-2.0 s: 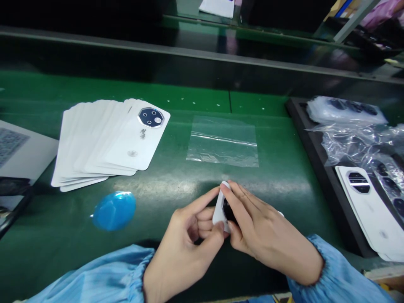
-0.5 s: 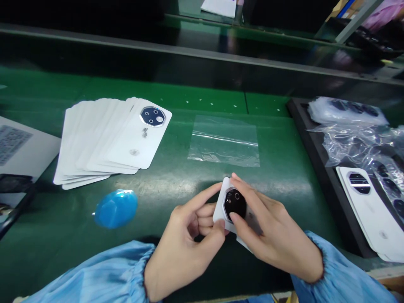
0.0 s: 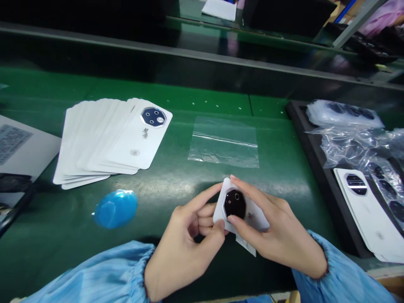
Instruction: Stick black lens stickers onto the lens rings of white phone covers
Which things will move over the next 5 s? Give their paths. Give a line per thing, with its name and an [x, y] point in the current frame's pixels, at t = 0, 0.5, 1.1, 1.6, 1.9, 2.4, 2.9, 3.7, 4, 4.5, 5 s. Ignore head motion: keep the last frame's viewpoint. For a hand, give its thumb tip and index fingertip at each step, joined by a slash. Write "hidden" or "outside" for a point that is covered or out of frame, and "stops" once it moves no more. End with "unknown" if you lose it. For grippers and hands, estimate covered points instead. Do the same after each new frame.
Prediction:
white phone cover with black lens sticker: [247, 215] [249, 217] [256, 231] [245, 231] [250, 246] [227, 250] [223, 258] [218, 252] [220, 257] [221, 260] [229, 264]
left hand: [228, 216]/[229, 183] [228, 217]/[229, 183] [231, 218]/[228, 185] [228, 225]/[237, 216] [225, 220]/[230, 227] [221, 221]/[222, 235] [224, 225]/[219, 242] [218, 219]/[219, 235] [221, 231]/[220, 247] [226, 224]/[228, 241] [233, 229]/[240, 240]
right hand: [235, 215]/[231, 178] [241, 206]/[232, 182] [249, 193]/[250, 185] [237, 213]/[245, 204] [240, 211]/[250, 214] [238, 222]/[248, 233] [235, 227]/[245, 239] [247, 208]/[246, 221] [232, 226]/[238, 233] [234, 216]/[244, 226] [238, 208]/[241, 217]

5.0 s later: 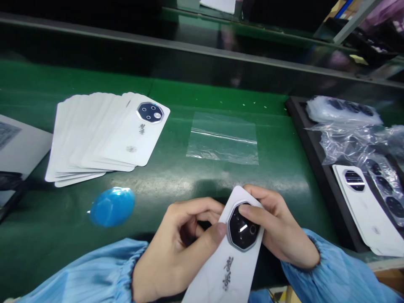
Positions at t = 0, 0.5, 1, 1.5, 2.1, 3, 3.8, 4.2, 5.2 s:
white phone cover with black lens sticker: [229, 261] [227, 256] [230, 244] [230, 245] [225, 254] [370, 214] [344, 202] [402, 219] outside
stack of white phone covers with black lenses: [368, 210] [368, 210] [368, 210] [368, 210] [368, 210] [368, 210] [368, 210] outside [282, 263]
left hand: [233, 226]/[240, 237] [226, 214]/[235, 225] [223, 209]/[234, 214] [223, 208]/[235, 211] [236, 220]/[224, 196] [205, 186]/[207, 177] unknown
right hand: [238, 205]/[241, 214] [249, 182]/[240, 197] [266, 186]/[245, 193] [266, 191]/[252, 209] [243, 210]/[241, 223] outside/[386, 183] [364, 200]/[356, 195] outside/[388, 210] [318, 275]/[269, 242]

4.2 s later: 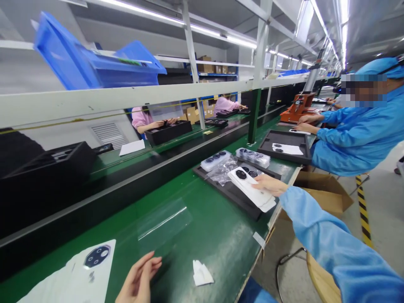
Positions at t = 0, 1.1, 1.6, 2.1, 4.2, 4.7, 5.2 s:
white phone cover with black lens sticker: [251, 186] [173, 255] [160, 173] [165, 172] [183, 164] stops
stack of white phone covers with black lenses: [253, 190] [175, 258] [160, 174] [165, 173] [184, 165] stops
right hand: [247, 185]/[246, 187] [191, 249]/[184, 257] [161, 171]/[162, 172] [167, 173]/[172, 170] unknown

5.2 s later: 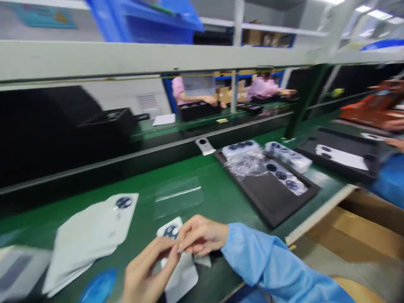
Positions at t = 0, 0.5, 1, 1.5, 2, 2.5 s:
small white wiping cloth: [203, 260] [203, 260] [200, 253] [205, 221] hidden hidden
right hand: [180, 252]/[181, 250] [176, 247]/[182, 247] [198, 260]/[188, 255] [200, 220]/[197, 222] [195, 252]/[183, 220] [193, 256]/[184, 217]

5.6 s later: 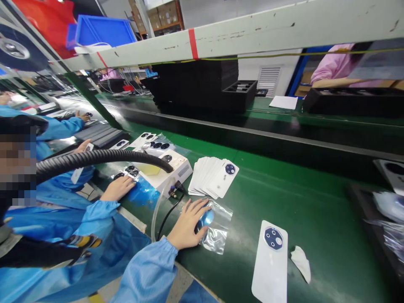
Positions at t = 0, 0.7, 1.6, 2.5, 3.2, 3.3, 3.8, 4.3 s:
clear sheet of black lens stickers: hidden [335, 266] [247, 240] [260, 261] [261, 240] [258, 241] [254, 241] [257, 239]
left hand: [205, 226]/[213, 208] [231, 234]/[240, 228] [246, 247]/[247, 250] [232, 230]/[234, 227] [230, 237]/[232, 239] [227, 241]/[231, 239] [225, 250]/[227, 253] [231, 256]/[234, 258]

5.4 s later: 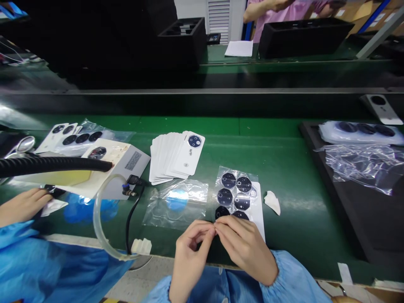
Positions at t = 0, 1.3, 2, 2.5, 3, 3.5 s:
clear sheet of black lens stickers: [234, 202] [246, 171] [241, 154] [236, 152] [242, 153] [243, 153]
left hand: [215, 230]/[219, 230] [237, 176]/[240, 178] [231, 128]/[232, 129] [220, 136]/[218, 133] [230, 150]/[231, 143] [230, 156]/[233, 145]
right hand: [221, 232]/[214, 232] [236, 174]/[238, 175] [236, 128]/[234, 128] [224, 140]/[223, 139] unknown

